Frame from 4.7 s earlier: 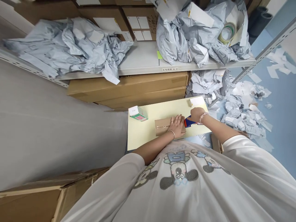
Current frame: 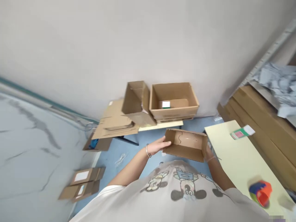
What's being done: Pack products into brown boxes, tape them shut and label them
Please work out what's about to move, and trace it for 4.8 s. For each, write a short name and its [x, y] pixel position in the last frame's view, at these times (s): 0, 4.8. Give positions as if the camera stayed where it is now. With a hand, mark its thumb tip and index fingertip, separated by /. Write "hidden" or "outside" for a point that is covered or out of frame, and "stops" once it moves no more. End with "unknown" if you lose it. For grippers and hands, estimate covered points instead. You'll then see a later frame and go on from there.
small brown cardboard box: [186, 145] [217, 175]
left hand: [169, 142]/[173, 139] [209, 166]/[208, 162]
right hand: [198, 137]/[189, 137] [220, 185]/[228, 178]

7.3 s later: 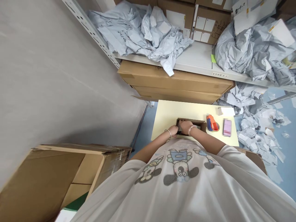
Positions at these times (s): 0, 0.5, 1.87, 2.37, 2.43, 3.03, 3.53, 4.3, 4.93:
small brown cardboard box: [191, 127] [191, 127] [189, 125] [192, 129] [191, 128] [190, 126] [197, 122] stops
green and white product carton: [194, 128] [185, 127] [183, 125] [193, 130] [192, 130] [187, 128] [195, 123] stops
left hand: [176, 136]/[177, 133] [177, 136]/[177, 134] [178, 124]/[177, 124] [180, 131]/[178, 129] [181, 131]/[178, 129] [176, 121]/[178, 125] [187, 117]/[186, 120] [187, 120]/[186, 115] [188, 119]/[187, 121]
right hand: [182, 133]/[181, 123] [188, 135]/[185, 124] [186, 129]/[184, 121] [184, 134]/[182, 125] [184, 134]/[181, 125] [207, 128]/[203, 128] [210, 123]/[207, 120] [207, 123]/[206, 116] [209, 126]/[204, 121]

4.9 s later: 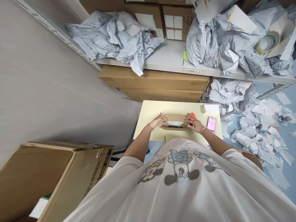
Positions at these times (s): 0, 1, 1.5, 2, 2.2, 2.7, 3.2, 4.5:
small brown cardboard box: [176, 122] [176, 122] [176, 122] [175, 122] [175, 124] [170, 126] [165, 124] [165, 124]
blue and orange tape dispenser: [193, 116] [193, 116] [195, 120] [184, 118] [177, 116] [165, 119] [166, 119] [172, 120]
right hand: [186, 126]/[183, 120] [187, 121]/[186, 117] [192, 125]/[193, 123] unknown

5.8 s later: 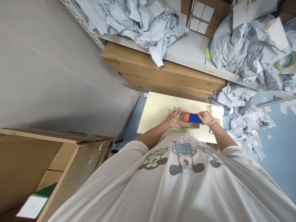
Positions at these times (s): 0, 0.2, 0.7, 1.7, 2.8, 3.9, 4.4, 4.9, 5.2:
small brown cardboard box: [188, 121] [189, 121] [191, 119] [191, 120] [188, 120] [201, 120] [197, 123] [195, 121] [189, 122]
blue and orange tape dispenser: [193, 118] [200, 119] [212, 124] [213, 123] [202, 121] [220, 133] [216, 133] [215, 133] [215, 137]
left hand: [181, 128]/[181, 109] [180, 128]/[181, 109] [179, 127]/[180, 109] [179, 127]/[179, 110] [194, 129]/[199, 118] [187, 126]/[192, 107] [190, 128]/[189, 110] [187, 125]/[196, 109] [188, 114]/[190, 110]
right hand: [196, 113]/[199, 119] [202, 115]/[208, 121] [213, 122]/[219, 126] [213, 120]/[218, 122] [201, 118]/[203, 118] [228, 131]/[227, 139] [223, 130]/[223, 137] [222, 129]/[221, 137] [223, 133]/[217, 139]

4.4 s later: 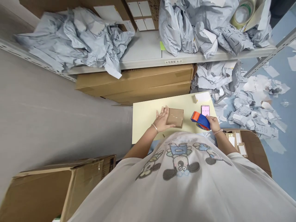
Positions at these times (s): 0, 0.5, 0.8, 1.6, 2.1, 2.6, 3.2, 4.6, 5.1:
blue and orange tape dispenser: [200, 121] [199, 121] [201, 125] [199, 128] [189, 119] [191, 125] [193, 114] [189, 109] [192, 110]
left hand: [174, 125]/[167, 107] [170, 122]/[176, 104] [169, 112]/[174, 106] [195, 122]/[191, 123] [187, 118]/[189, 120] [188, 120]/[189, 122] [190, 105]/[189, 106] [183, 99]/[181, 98] unknown
right hand: [206, 115]/[210, 123] [203, 115]/[207, 123] [206, 119]/[205, 126] [206, 124]/[205, 132] [197, 121]/[196, 122] [199, 120]/[200, 116] [192, 118]/[196, 111] [195, 102]/[192, 108] [196, 105]/[196, 111]

